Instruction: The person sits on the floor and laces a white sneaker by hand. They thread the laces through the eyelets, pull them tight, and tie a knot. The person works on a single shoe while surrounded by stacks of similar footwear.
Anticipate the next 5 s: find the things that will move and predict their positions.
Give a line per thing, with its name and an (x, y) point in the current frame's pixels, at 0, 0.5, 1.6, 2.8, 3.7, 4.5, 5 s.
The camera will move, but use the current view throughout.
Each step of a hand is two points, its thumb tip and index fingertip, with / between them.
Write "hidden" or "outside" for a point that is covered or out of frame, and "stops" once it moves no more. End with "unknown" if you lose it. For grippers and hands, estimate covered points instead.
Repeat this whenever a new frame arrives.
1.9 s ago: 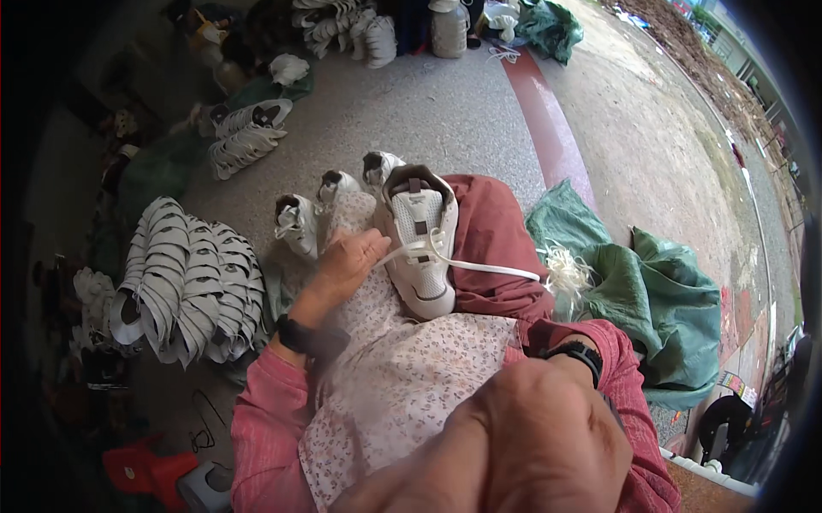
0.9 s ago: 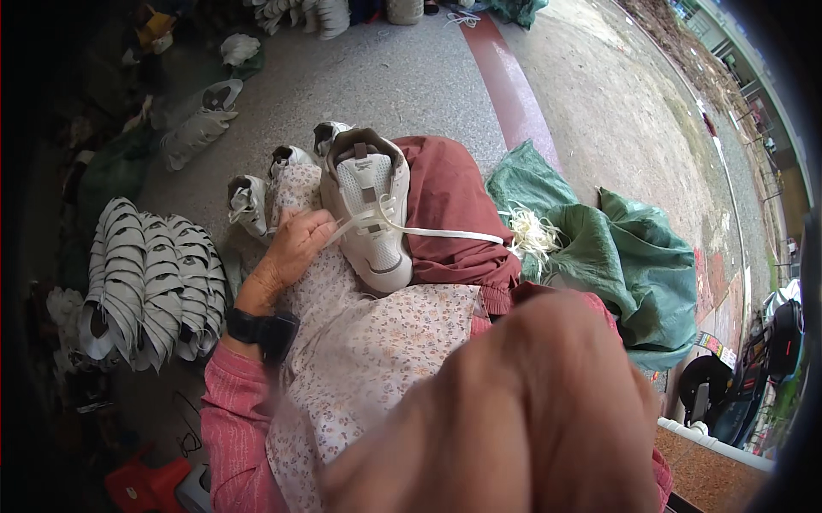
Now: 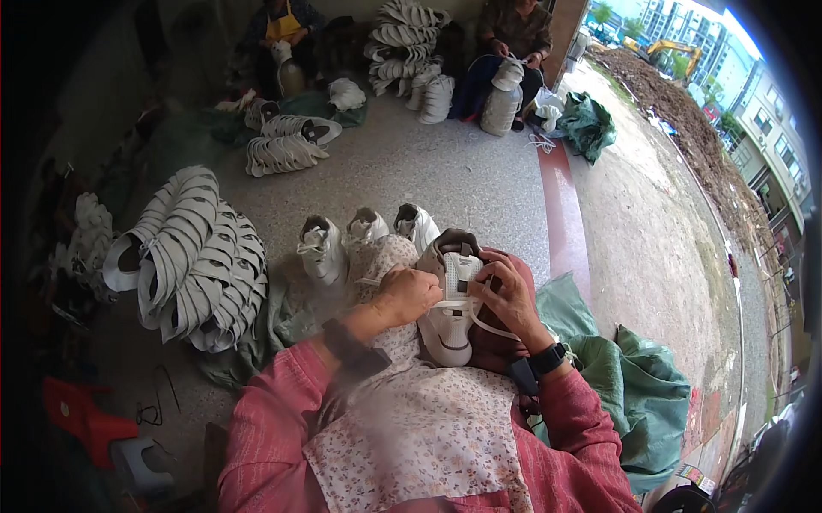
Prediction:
white shoelace: (457, 305) (461, 308) (440, 312) (470, 303) (466, 313) (456, 310) (492, 287)
left hand: (436, 294)/(428, 296) (440, 292)/(435, 287) (436, 293)/(435, 283) (455, 309)/(448, 307) (466, 265)/(451, 251) (474, 256)/(478, 254) (473, 263)/(475, 259)
right hand: (474, 289)/(481, 281) (479, 288)/(484, 283) (452, 296)/(445, 292) (607, 226)/(605, 230) (740, 471)/(726, 466) (537, 263)/(527, 255) (606, 339)/(604, 340)

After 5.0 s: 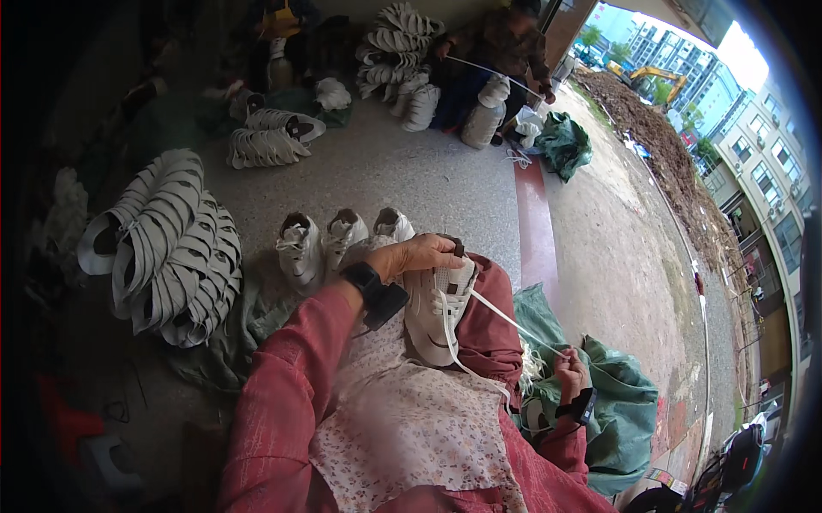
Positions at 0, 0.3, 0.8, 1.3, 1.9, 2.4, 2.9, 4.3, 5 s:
white shoelace: (467, 294) (448, 304) (444, 306) (442, 307) (441, 307) (442, 307) (460, 299) (455, 307) (424, 284)
left hand: (461, 267)/(460, 264) (444, 282)/(461, 266) (441, 289)/(455, 267) (442, 291)/(457, 265) (442, 285)/(457, 267) (452, 266)/(456, 263) (446, 273)/(459, 268) (447, 299)/(455, 295) (151, 215)/(172, 217)
right hand: (577, 346)/(575, 346) (579, 312)/(573, 311) (467, 296)/(468, 287) (463, 302)/(459, 297) (461, 292)/(458, 289) (460, 289)/(455, 273) (469, 186)/(462, 193) (450, 279)/(452, 270) (448, 282)/(444, 269)

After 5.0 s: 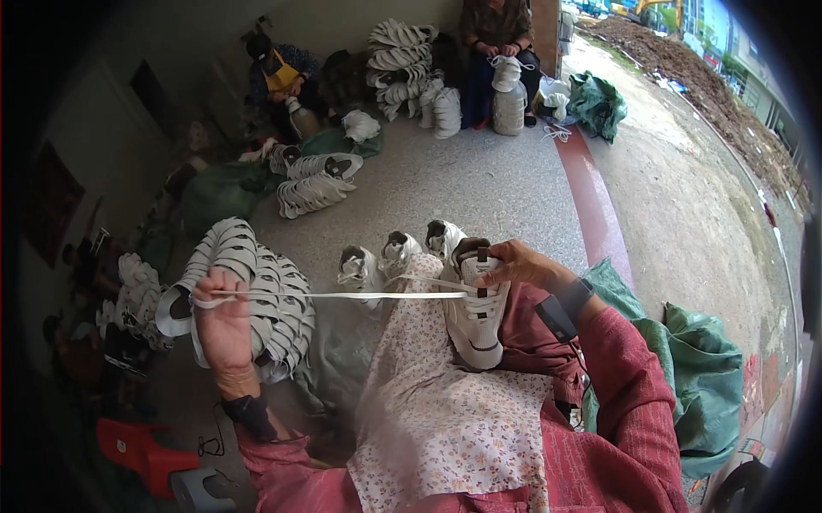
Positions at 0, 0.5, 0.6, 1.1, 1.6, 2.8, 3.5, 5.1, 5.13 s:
white shoelace: (437, 295) (443, 305) (450, 302) (475, 297) (478, 298) (457, 302) (477, 307) stops
left hand: (194, 290)/(210, 288) (322, 270)/(343, 274) (409, 273)/(418, 273) (468, 282)/(467, 277) (469, 289)/(468, 288) (442, 303)/(441, 300) (472, 289)/(465, 290) (475, 294)/(488, 257) (474, 294)/(487, 257)
right hand: (481, 284)/(480, 272) (479, 275)/(480, 274) (480, 275)/(479, 274) (480, 276)/(477, 273) (484, 271)/(479, 267) (477, 298)/(473, 292) (493, 288)/(486, 298) (497, 293)/(496, 291) (496, 292)/(494, 292)

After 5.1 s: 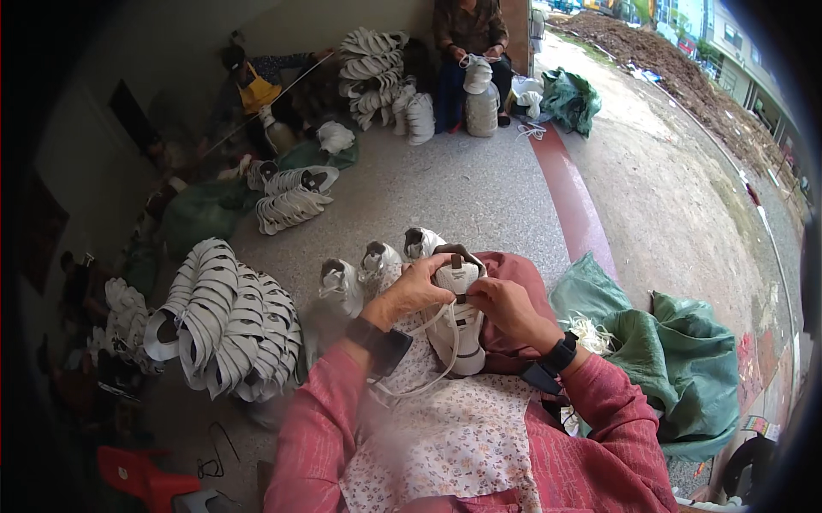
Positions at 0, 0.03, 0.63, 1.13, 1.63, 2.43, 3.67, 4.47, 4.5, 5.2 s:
white shoelace: (452, 315) (452, 315) (461, 300) (469, 296) (467, 298) (461, 294) (471, 296) (479, 309) stops
left hand: (452, 301)/(464, 263) (451, 301)/(463, 263) (459, 269)/(464, 272) (448, 271)/(442, 262) (453, 304)/(445, 309) (363, 305)/(358, 308) (467, 280)/(469, 272) (470, 293)/(474, 291) (469, 294)/(473, 291) (467, 303)/(467, 297)
right hand: (475, 298)/(473, 297) (473, 298)/(472, 297) (613, 240)/(617, 250) (620, 273)/(617, 270) (587, 253)/(583, 250) (622, 245)/(625, 249) (487, 296)/(485, 300) (480, 298)/(479, 296) (482, 296)/(481, 291) (484, 297)/(480, 277)

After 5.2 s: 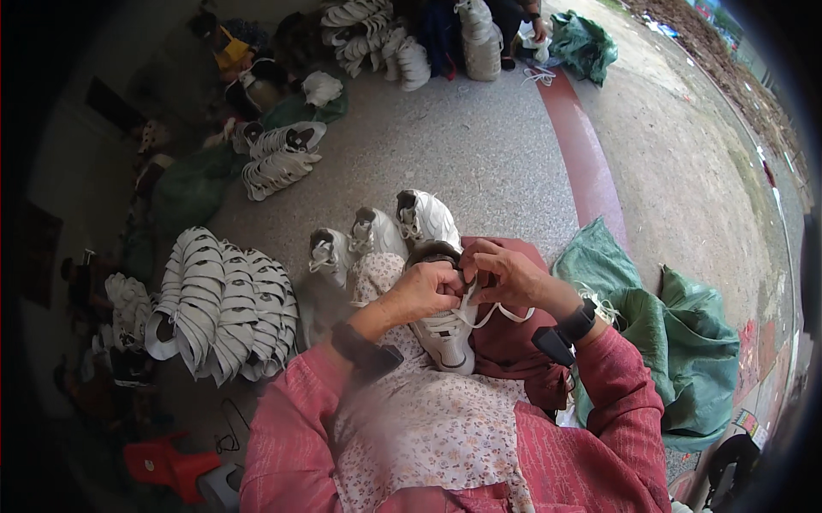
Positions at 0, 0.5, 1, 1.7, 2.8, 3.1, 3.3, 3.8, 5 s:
white shoelace: (470, 308) (449, 294) (429, 288) (453, 299) (438, 311) (450, 294) (453, 299) (451, 308) (449, 310)
left hand: (457, 304)/(458, 296) (381, 232)/(379, 234) (303, 230)/(295, 208) (454, 294)/(454, 285) (455, 254)/(448, 247) (442, 277)/(451, 262) (447, 284)/(456, 271) (452, 285)/(450, 274) (447, 278)/(446, 268)
right hand: (476, 300)/(472, 276) (474, 294)/(472, 278) (479, 287)/(476, 274) (479, 304)/(475, 292) (469, 288)/(462, 272) (471, 305)/(466, 293) (473, 306)/(468, 295) (484, 293)/(476, 284) (486, 274)/(481, 266)

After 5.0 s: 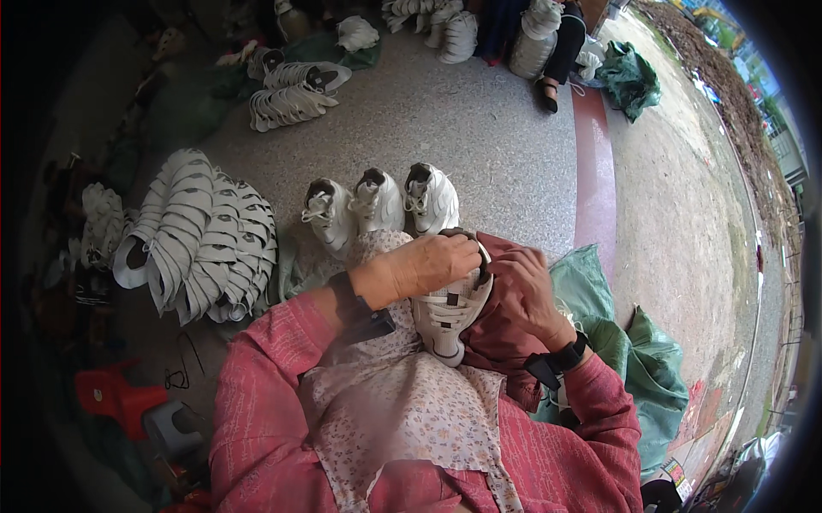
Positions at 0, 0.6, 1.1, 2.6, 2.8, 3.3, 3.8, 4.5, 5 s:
white shoelace: (457, 308) (441, 302) (447, 303) (433, 310) (436, 317) (431, 308) (477, 267) (489, 280) (477, 308)
left hand: (461, 274)/(463, 264) (383, 295)/(409, 304) (240, 268)/(248, 266) (421, 296)/(418, 284) (419, 288)/(428, 267) (430, 295)/(435, 282) (447, 312)/(440, 292) (445, 292)/(453, 278) (501, 267)/(509, 260)
right hand: (504, 283)/(501, 275) (503, 279)/(499, 278) (638, 331)/(627, 346) (443, 299)/(434, 290) (444, 299)/(438, 291) (448, 299)/(444, 290) (544, 231)/(538, 233) (645, 215)/(644, 218) (692, 386)/(675, 383)

